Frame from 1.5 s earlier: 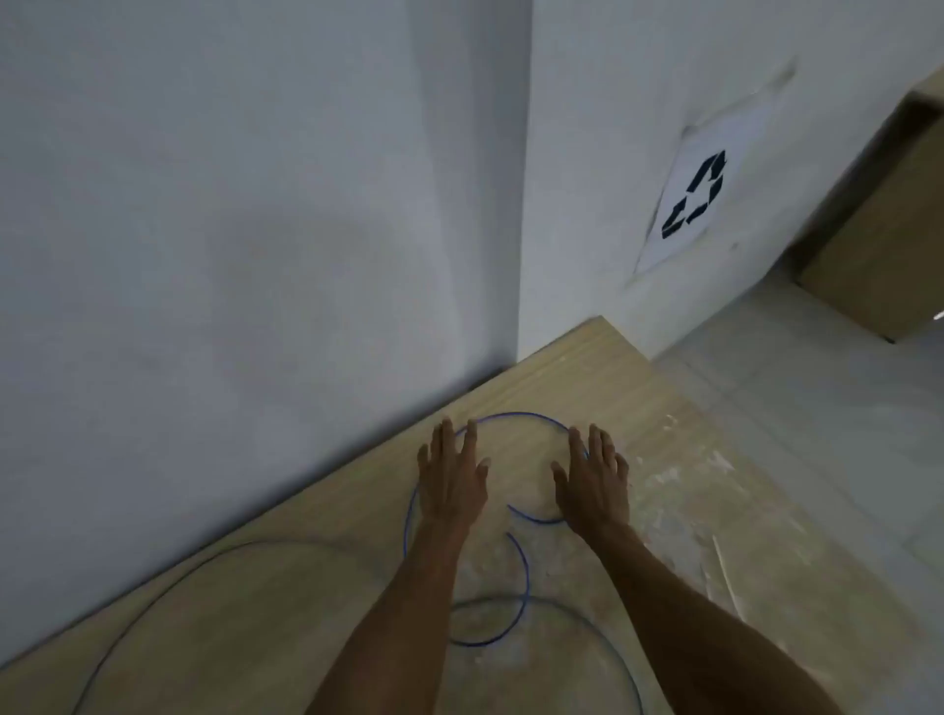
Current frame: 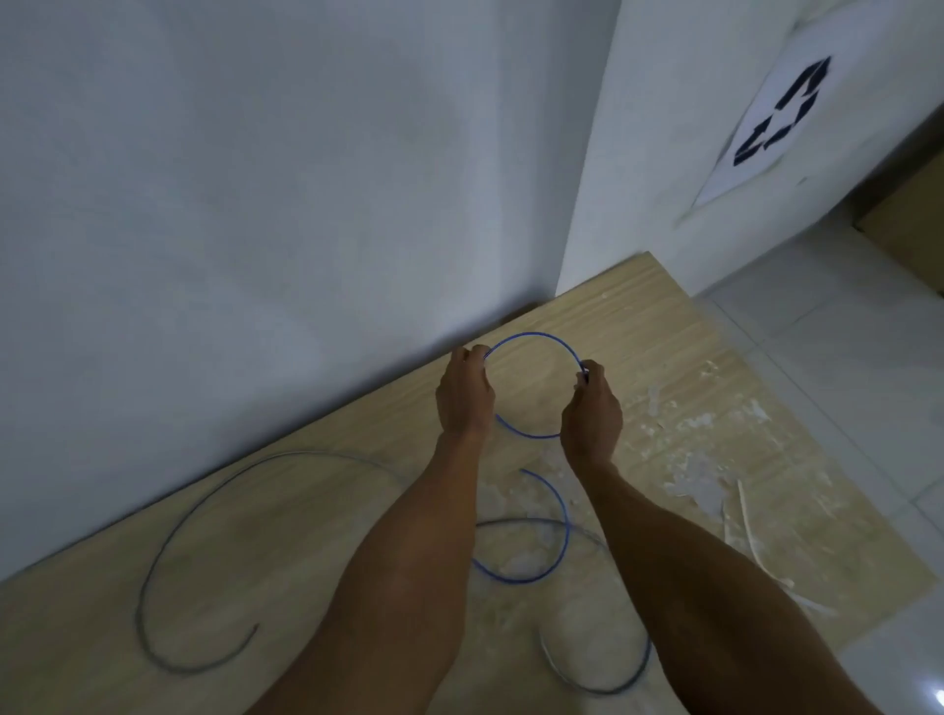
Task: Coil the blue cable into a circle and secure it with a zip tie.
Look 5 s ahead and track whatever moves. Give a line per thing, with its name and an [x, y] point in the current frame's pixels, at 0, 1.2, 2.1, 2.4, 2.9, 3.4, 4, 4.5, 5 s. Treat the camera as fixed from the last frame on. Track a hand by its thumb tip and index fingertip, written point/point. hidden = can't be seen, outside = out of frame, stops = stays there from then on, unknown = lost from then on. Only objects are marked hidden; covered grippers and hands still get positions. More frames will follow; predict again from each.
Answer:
blue cable: [528, 435] outside outside outside outside outside outside outside outside
left hand: [476, 363]/[483, 353] outside outside outside outside outside outside outside outside
right hand: [586, 385]/[582, 368] [115, 520]/[127, 530] outside outside outside outside [35, 663]/[128, 595] [21, 675]/[48, 650] outside

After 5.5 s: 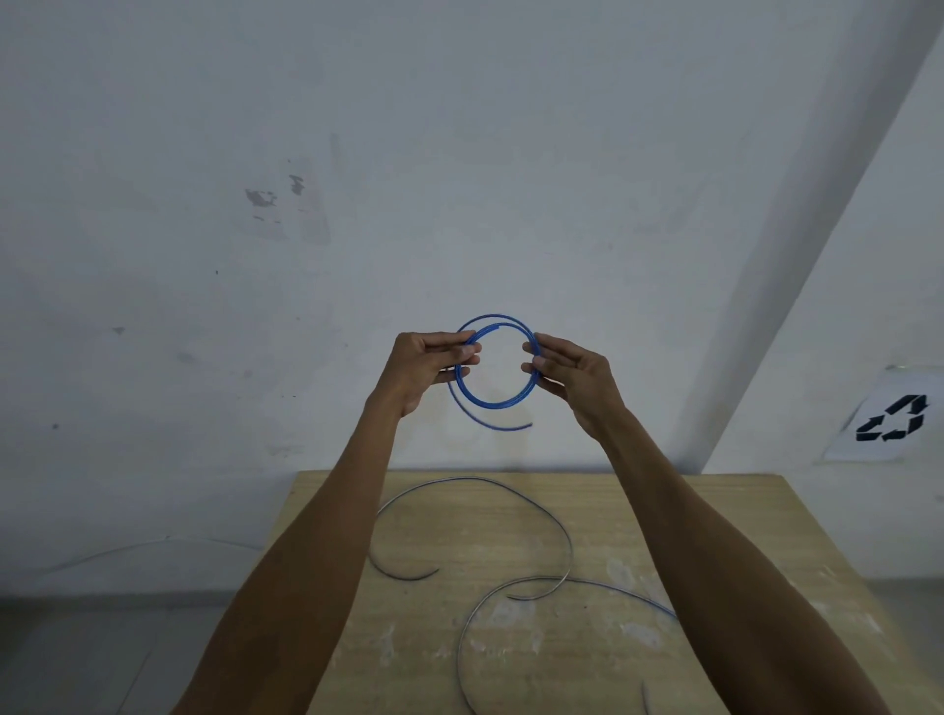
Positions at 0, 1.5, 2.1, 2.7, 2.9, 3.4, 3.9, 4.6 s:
blue cable: [496, 367] [515, 390] [514, 399] [508, 408] [506, 407] [501, 399] [486, 396] [486, 348]
left hand: [470, 353]/[473, 339] [500, 368]/[497, 352] [500, 375]/[499, 355] [502, 375]/[504, 364] [497, 376]/[503, 361] [483, 365]/[487, 354] [476, 362]/[478, 350] [457, 330]/[453, 322]
right hand: [538, 363]/[534, 341] [547, 362]/[538, 351] [538, 367]/[530, 358] [517, 382]/[519, 370] [519, 374]/[520, 364] [517, 362]/[516, 353] [514, 388]/[507, 358] [524, 405]/[548, 418]

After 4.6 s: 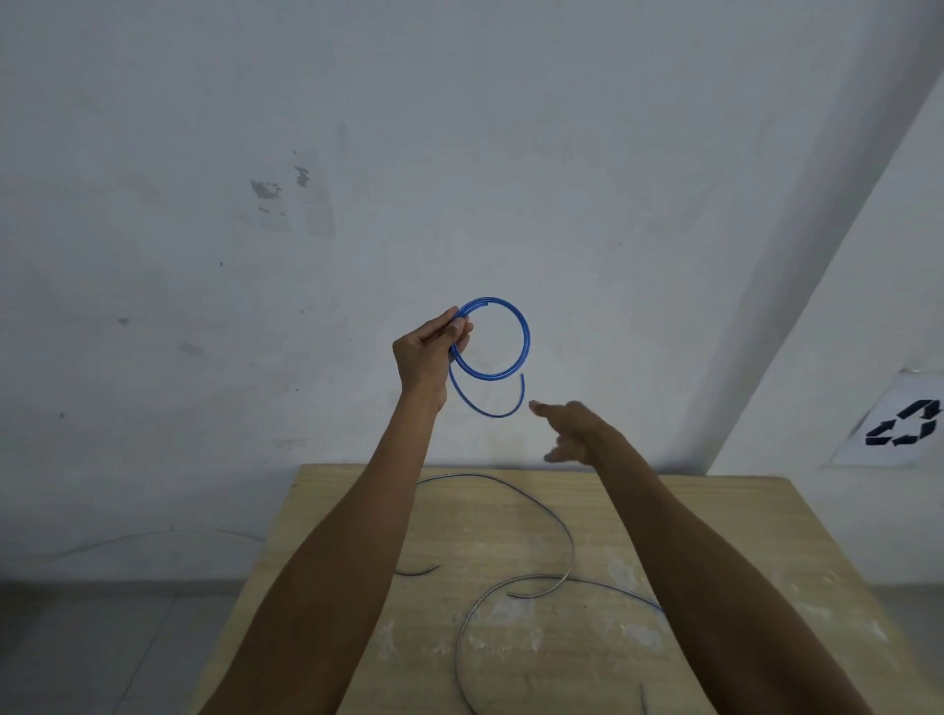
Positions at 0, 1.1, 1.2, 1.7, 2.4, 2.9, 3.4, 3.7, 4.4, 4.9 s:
blue cable: [490, 345] [497, 362] [496, 363] [503, 387] [508, 406] [514, 401] [516, 401] [520, 400] [509, 405] [507, 405]
left hand: [461, 326]/[457, 318] [467, 350]/[466, 337] [466, 349]/[464, 337] [482, 358]/[484, 345] [495, 372]/[500, 360] [497, 363]/[504, 352] [496, 358]/[500, 348] [491, 359]/[496, 348] [493, 370]/[497, 359] [496, 368]/[501, 358]
right hand: [528, 403]/[551, 416] [547, 368]/[540, 349] [546, 371]/[537, 352] [530, 348]/[530, 335] [517, 371]/[517, 358] [524, 369]/[525, 356] [525, 368]/[526, 357] [527, 365]/[530, 353] [526, 372]/[525, 365] [531, 376]/[528, 366]

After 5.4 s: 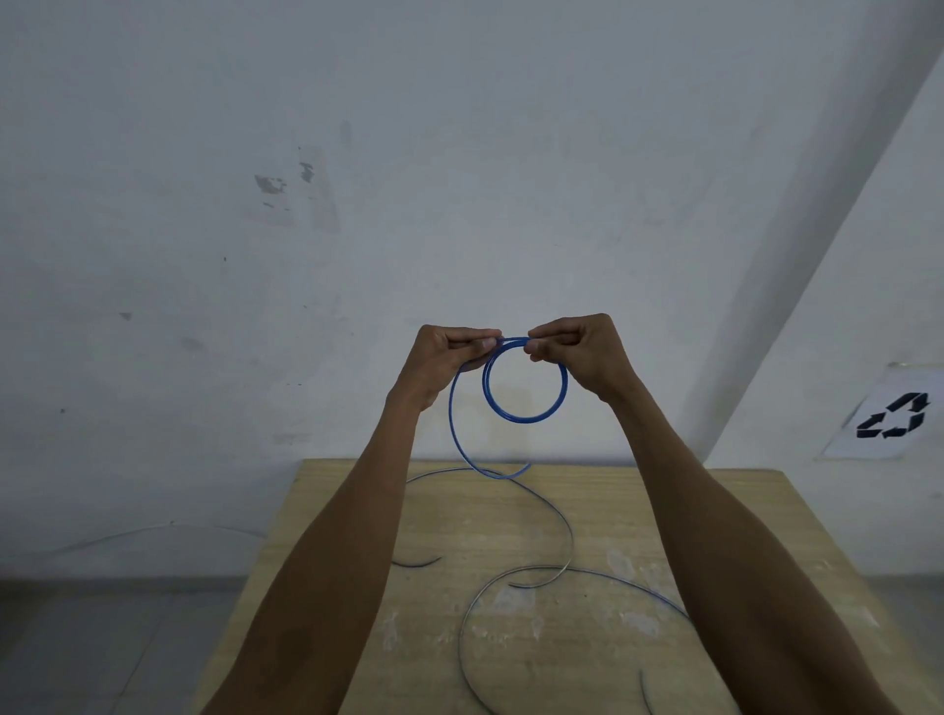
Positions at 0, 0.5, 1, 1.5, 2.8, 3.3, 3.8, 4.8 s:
blue cable: [519, 388] [521, 382] [514, 382] [509, 362] [507, 367] [525, 377] [548, 389] [553, 399]
left hand: [490, 346]/[495, 335] [487, 346]/[492, 334] [492, 351]/[495, 339] [482, 340]/[478, 330] [475, 360]/[473, 348] [493, 361]/[495, 349] [515, 369]/[516, 360] [527, 368]/[536, 361]
right hand: [533, 348]/[535, 338] [533, 341]/[534, 334] [539, 353]/[535, 339] [545, 343]/[558, 336] [555, 359]/[540, 352] [562, 346]/[553, 342] [577, 362]/[570, 360] [580, 367]/[568, 360]

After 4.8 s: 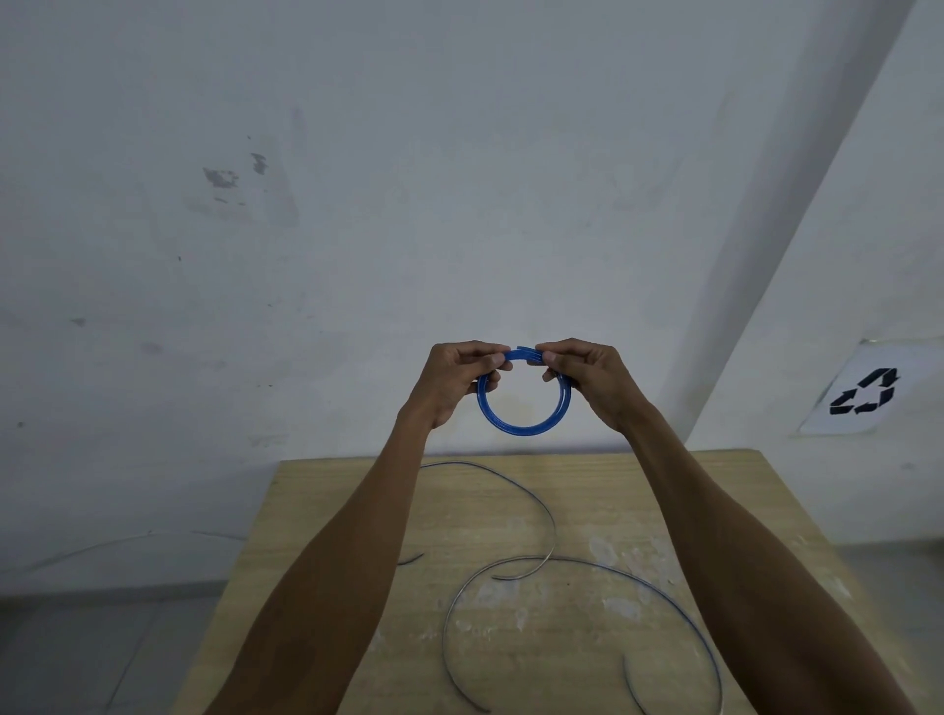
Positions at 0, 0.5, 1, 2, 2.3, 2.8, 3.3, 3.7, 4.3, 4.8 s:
blue cable: [524, 392] [516, 393] [512, 397] [519, 397] [549, 407] [634, 441] [680, 442] [683, 435] [690, 446] [716, 458]
left hand: [496, 361]/[506, 354] [492, 361]/[502, 353] [497, 360]/[504, 354] [504, 362]/[508, 358] [535, 370]/[538, 366] [620, 401]/[619, 402] [667, 407]/[667, 403] [671, 398]/[666, 386] [681, 404]/[682, 405] [705, 418]/[706, 418]
right hand: [550, 359]/[537, 351] [534, 366]/[528, 354] [535, 367]/[525, 353] [537, 371]/[533, 358] [566, 380]/[562, 368] [666, 422]/[662, 407] [726, 430]/[711, 418] [723, 417]/[711, 408] [714, 422]/[719, 419] [743, 435]/[742, 428]

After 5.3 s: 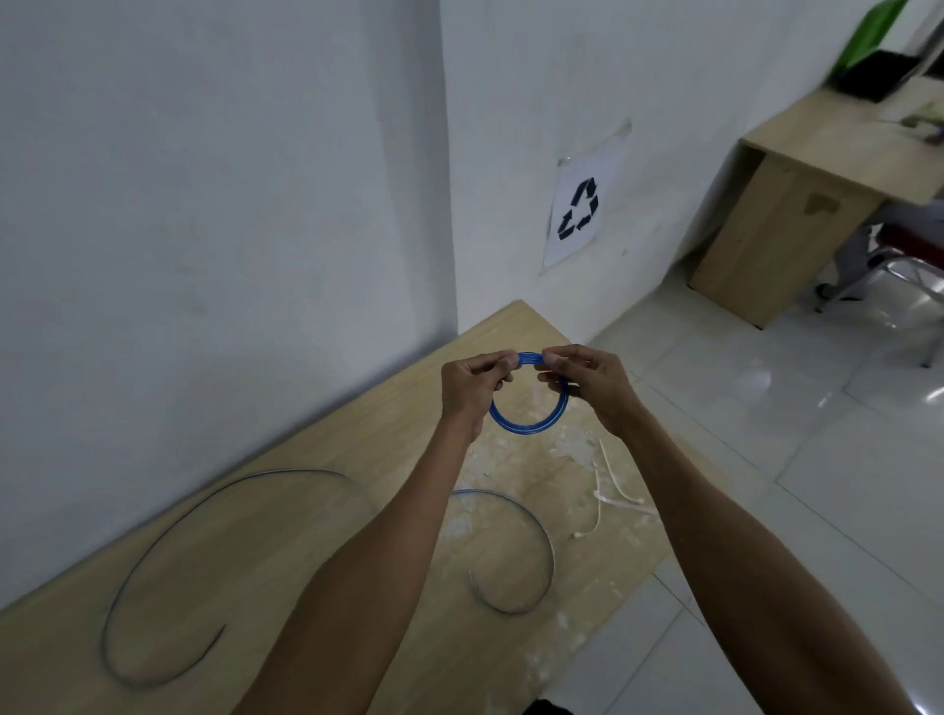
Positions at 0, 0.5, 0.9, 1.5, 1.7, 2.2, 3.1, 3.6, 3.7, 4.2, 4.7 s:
blue cable: [528, 394] [570, 403] [579, 407] [534, 415] [500, 419] [426, 433] [367, 403] [370, 414] stops
white zip tie: [625, 506] [608, 493] [599, 489] [547, 379] [500, 396] [398, 439] [324, 414] [329, 401] [330, 396] [337, 393] [342, 388]
left hand: [513, 360]/[511, 357] [558, 374]/[556, 374] [568, 377]/[565, 375] [526, 379]/[527, 375] [490, 380]/[492, 376] [403, 394]/[405, 392] [329, 372]/[333, 368] [343, 376]/[339, 345] stops
right hand: [550, 360]/[544, 358] [598, 513]/[601, 495] [589, 494]/[589, 488] [567, 344]/[574, 342] [502, 349]/[509, 344] [406, 372]/[415, 374] [351, 395]/[355, 394] [350, 364]/[353, 388] [353, 363]/[354, 385] [351, 365]/[356, 391] [360, 358]/[365, 384]

